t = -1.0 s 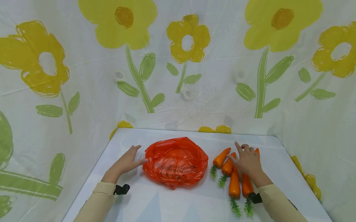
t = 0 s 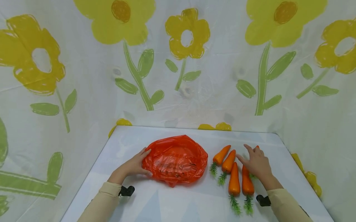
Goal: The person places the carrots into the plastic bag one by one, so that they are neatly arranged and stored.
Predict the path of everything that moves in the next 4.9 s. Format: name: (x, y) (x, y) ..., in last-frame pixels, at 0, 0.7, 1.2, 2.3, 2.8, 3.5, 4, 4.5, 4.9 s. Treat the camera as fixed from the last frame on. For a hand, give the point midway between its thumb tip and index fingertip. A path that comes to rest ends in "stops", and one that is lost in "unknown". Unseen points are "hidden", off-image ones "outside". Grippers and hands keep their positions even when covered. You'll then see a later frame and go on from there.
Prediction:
right hand: (241, 153) (249, 154) (252, 155) (254, 159) stops

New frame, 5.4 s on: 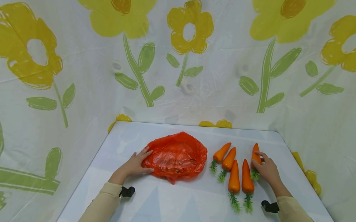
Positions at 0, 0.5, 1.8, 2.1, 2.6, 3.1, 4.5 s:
orange toy carrot with green leaves: (256, 155) (255, 154) (250, 154) (248, 154) (246, 154) (243, 154) (231, 152)
right hand: (255, 157) (253, 156) (247, 155) (246, 155) (243, 155) (240, 155) (228, 154)

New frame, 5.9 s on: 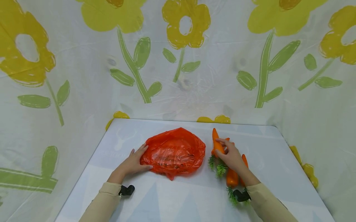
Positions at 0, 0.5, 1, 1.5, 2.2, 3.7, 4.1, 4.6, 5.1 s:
orange toy carrot with green leaves: (217, 144) (213, 143) (210, 141) (205, 141) (200, 140) (187, 145) (183, 147) (179, 149) (174, 150)
right hand: (215, 146) (210, 144) (206, 143) (201, 143) (197, 142) (183, 147) (179, 151) (175, 152) (171, 152)

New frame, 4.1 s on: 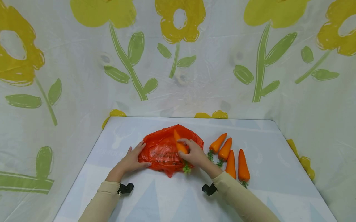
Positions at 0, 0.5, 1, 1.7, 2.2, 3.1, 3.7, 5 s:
orange toy carrot with green leaves: (180, 144) (176, 146) (172, 147) (167, 148) (163, 148) (156, 149) (156, 149) (153, 150)
right hand: (177, 148) (173, 150) (168, 149) (163, 150) (158, 150) (151, 151) stops

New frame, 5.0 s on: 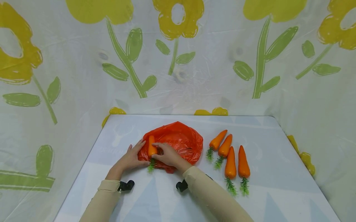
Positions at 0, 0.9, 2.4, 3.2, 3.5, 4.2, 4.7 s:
right hand: (150, 151) (155, 150) (160, 149) (163, 149) (165, 150) (170, 149) (174, 149)

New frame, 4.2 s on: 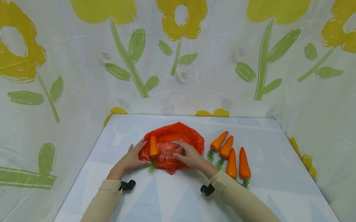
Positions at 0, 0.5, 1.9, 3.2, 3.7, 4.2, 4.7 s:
right hand: (171, 150) (175, 150) (186, 151) (197, 151) (202, 151) (209, 152) (217, 154)

